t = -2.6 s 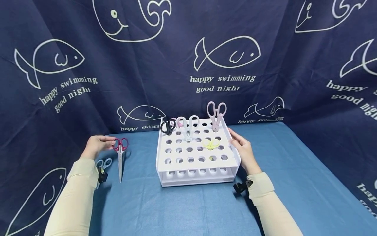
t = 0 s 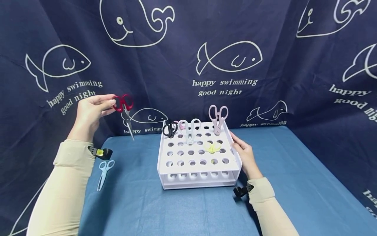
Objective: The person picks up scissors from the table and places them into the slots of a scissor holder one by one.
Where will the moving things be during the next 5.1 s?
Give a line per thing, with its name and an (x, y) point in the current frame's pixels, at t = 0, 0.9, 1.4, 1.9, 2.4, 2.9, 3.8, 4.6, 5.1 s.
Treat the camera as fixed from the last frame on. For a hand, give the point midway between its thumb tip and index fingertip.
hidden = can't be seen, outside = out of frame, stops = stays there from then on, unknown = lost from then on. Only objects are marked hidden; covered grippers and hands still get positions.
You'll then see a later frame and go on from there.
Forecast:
red-handled scissors: (125, 112) (150, 113) (158, 117) (166, 121) (170, 125) (175, 132) (179, 140) (179, 141) (180, 143)
left hand: (118, 99) (144, 98) (151, 104) (158, 109) (163, 115) (169, 123) (176, 133) (175, 133) (177, 138)

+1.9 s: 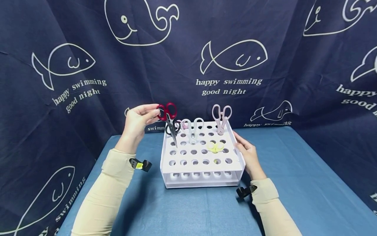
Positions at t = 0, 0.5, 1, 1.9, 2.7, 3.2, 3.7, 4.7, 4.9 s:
red-handled scissors: (169, 120) (173, 125) (178, 131) (182, 140) (182, 141) (183, 143) stops
left hand: (162, 108) (167, 115) (172, 122) (179, 132) (178, 133) (180, 137) (181, 139) (177, 138) (177, 139)

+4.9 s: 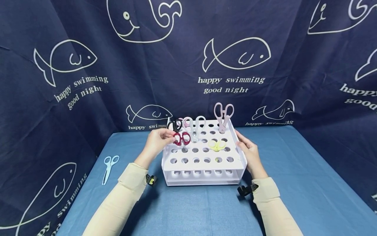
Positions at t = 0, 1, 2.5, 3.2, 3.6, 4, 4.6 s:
left hand: (179, 137) (174, 132) (130, 132) (120, 144) (114, 147) (111, 152) (115, 157)

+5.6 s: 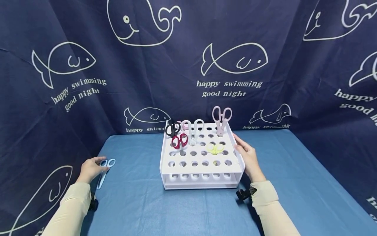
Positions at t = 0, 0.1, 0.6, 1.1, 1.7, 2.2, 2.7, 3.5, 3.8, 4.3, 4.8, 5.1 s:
light blue scissors: (104, 171) (103, 172) (103, 172) (105, 172) (106, 169) (113, 157) (121, 145) (132, 128) (136, 123) (152, 121) (172, 128) (179, 132)
left hand: (109, 165) (107, 165) (105, 165) (103, 164) (106, 159) (112, 148) (119, 136) (127, 120) (130, 115) (145, 111) (164, 119) (172, 123)

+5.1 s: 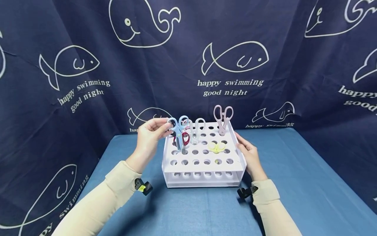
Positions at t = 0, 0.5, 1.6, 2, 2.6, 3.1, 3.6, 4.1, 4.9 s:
light blue scissors: (179, 131) (190, 139) (204, 145) (206, 150) (207, 154) stops
left hand: (173, 123) (184, 132) (198, 139) (202, 144) (203, 150) (203, 153) stops

